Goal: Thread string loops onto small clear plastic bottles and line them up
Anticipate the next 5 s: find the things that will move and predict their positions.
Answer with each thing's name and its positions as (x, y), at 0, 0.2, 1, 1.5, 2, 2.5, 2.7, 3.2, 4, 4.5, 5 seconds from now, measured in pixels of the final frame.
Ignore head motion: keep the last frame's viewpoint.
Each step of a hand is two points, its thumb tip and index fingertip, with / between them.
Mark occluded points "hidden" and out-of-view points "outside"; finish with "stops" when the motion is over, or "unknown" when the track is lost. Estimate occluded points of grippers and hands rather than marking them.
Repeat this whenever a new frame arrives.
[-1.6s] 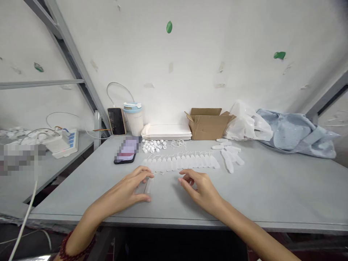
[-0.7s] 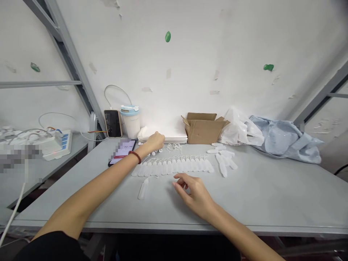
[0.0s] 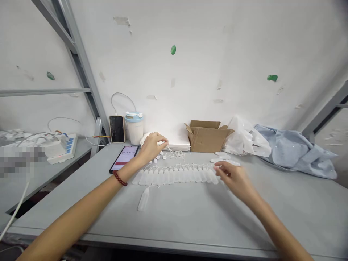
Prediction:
small clear plastic bottle: (226, 178) (226, 178) (225, 181) (196, 153) (192, 163) (186, 162) (183, 162) (178, 161) (179, 168) (179, 167) (176, 169)
white cap with string loop: (163, 143) (161, 146) (158, 147) (170, 155) (165, 152) (157, 151) (158, 151) (164, 159) (171, 162) stops
left hand: (167, 143)/(168, 143) (165, 145)/(166, 147) (161, 146)/(160, 146) (173, 159)/(170, 156) (166, 152)/(164, 151) (161, 149)/(157, 148) (161, 151)/(159, 149) (168, 160)/(164, 157) (173, 161)/(172, 161) (173, 159)/(174, 162) (174, 161)/(175, 163)
right hand: (214, 168)/(213, 169) (224, 166)/(225, 171) (221, 173)/(235, 188) (200, 151)/(202, 157) (188, 158)/(189, 162) (171, 152)/(166, 151) (170, 154)/(165, 153) (177, 161)/(177, 157) (176, 167)/(177, 163) (176, 167)/(176, 163) (175, 169)/(172, 163)

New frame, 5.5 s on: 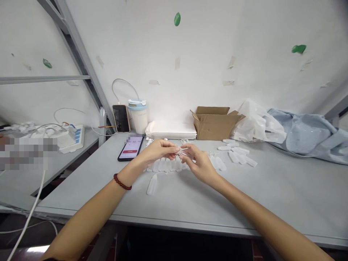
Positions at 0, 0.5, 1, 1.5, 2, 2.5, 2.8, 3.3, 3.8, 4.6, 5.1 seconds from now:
small clear plastic bottle: (184, 154) (183, 156) (183, 155) (184, 154) (183, 153) (182, 162) (180, 165) (160, 193) (157, 188) (160, 188) (160, 187)
white cap with string loop: (180, 150) (180, 153) (181, 152) (181, 151) (180, 148) (182, 151) (179, 156) (162, 180) (160, 178) (162, 178) (162, 177)
left hand: (182, 150)/(181, 154) (180, 156)/(182, 157) (182, 154)/(184, 151) (182, 155)/(184, 148) (182, 151)/(185, 139) (179, 165)/(181, 151) (181, 173)/(185, 160) (155, 201)/(165, 185) (155, 197)/(164, 180) (159, 200)/(163, 177) (159, 197)/(163, 177)
right hand: (182, 156)/(181, 150) (181, 160)/(176, 154) (183, 157)/(181, 152) (182, 156)/(182, 151) (180, 154)/(185, 152) (181, 152)/(187, 153) (175, 160)/(183, 158) (172, 169)/(180, 179) (182, 154)/(187, 165) (180, 157)/(184, 168) (180, 157)/(185, 167)

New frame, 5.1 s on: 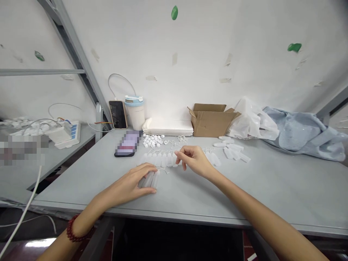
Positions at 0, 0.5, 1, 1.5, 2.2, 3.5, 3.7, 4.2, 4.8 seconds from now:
small clear plastic bottle: (219, 144) (219, 144) (219, 144) (219, 144) (217, 145) (191, 154) (192, 154) (189, 152) (189, 153)
white cap with string loop: hidden hidden hidden hidden (160, 135) (182, 150) stops
left hand: (155, 190)/(159, 172) (153, 193)/(158, 171) (154, 169)/(154, 162) (168, 141)/(169, 142) (162, 136)/(162, 136) (184, 148)/(185, 150) (183, 149)/(185, 150) (186, 150)/(187, 150) (187, 150)/(183, 151)
right hand: (175, 152)/(180, 162) (177, 150)/(181, 161) (195, 135)/(197, 145) (236, 140)/(235, 144) (222, 146)/(215, 143) (190, 156)/(185, 148) (189, 157)/(187, 148) (188, 155)/(188, 147) (186, 159)/(187, 147)

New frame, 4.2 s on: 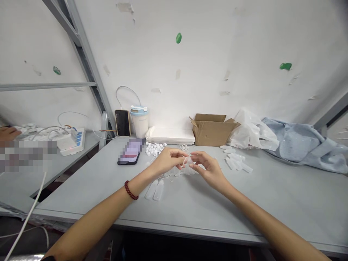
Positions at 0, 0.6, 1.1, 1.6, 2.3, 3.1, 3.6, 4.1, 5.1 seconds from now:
small clear plastic bottle: (192, 162) (192, 162) (192, 162) (193, 166) (170, 192) (166, 190) stops
white cap with string loop: (186, 159) (186, 158) (189, 158) (193, 158) (170, 182) (167, 182) stops
left hand: (189, 159)/(190, 159) (190, 160)/(186, 160) (192, 163)/(188, 161) (191, 174)/(197, 159) (168, 203)/(175, 187) (164, 202)/(172, 187) (174, 158)/(175, 157) (175, 149)/(176, 154) (178, 149)/(176, 151)
right hand: (191, 164)/(190, 156) (189, 168)/(190, 156) (191, 167)/(189, 160) (193, 163)/(188, 161) (186, 176)/(182, 173) (187, 173)/(184, 171) (204, 156)/(200, 156) (235, 153)/(232, 153) (220, 153)/(219, 149)

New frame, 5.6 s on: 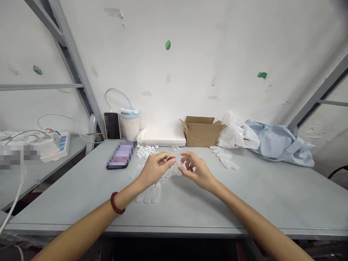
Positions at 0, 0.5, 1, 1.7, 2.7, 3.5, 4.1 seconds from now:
small clear plastic bottle: (183, 164) (180, 166) (181, 166) (180, 167) (181, 170) (163, 197) (163, 193)
white cap with string loop: (173, 159) (175, 162) (178, 163) (180, 159) (182, 162) (164, 187) (165, 184)
left hand: (176, 160)/(177, 162) (176, 161)/(179, 163) (179, 165)/(179, 166) (183, 177)/(182, 177) (183, 177)/(186, 162) (166, 208)/(169, 189) (165, 203)/(169, 186)
right hand: (181, 169)/(180, 157) (180, 171)/(179, 159) (180, 171)/(179, 164) (182, 166)/(181, 164) (183, 165)/(177, 167) (171, 196)/(164, 193) (172, 192)/(167, 192)

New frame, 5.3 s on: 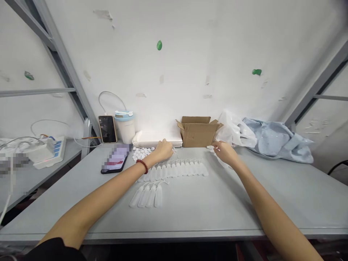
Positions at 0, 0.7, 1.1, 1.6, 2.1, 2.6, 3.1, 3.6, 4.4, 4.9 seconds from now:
small clear plastic bottle: (211, 147) (210, 148) (209, 149) (207, 152) (203, 151) (174, 162) (175, 163) (175, 164) (172, 167) (171, 192)
white cap with string loop: hidden (155, 143) (152, 144) (157, 149) (162, 152) (172, 157) (173, 159) (174, 160) (177, 158) (175, 180)
left hand: (172, 150)/(170, 155) (158, 143)/(158, 145) (156, 145)/(154, 143) (161, 148)/(159, 147) (165, 151)/(164, 150) (173, 157)/(175, 156) (175, 159)/(176, 159) (176, 163)/(176, 164) (177, 170)/(180, 159) (177, 202)/(179, 187)
right hand: (217, 149)/(212, 146) (212, 149)/(210, 148) (212, 151)/(211, 148) (209, 153)/(208, 147) (202, 149)/(200, 146) (178, 164)/(176, 158) (177, 166)/(176, 157) (177, 166)/(178, 157) (178, 165)/(175, 161) (178, 188)/(179, 192)

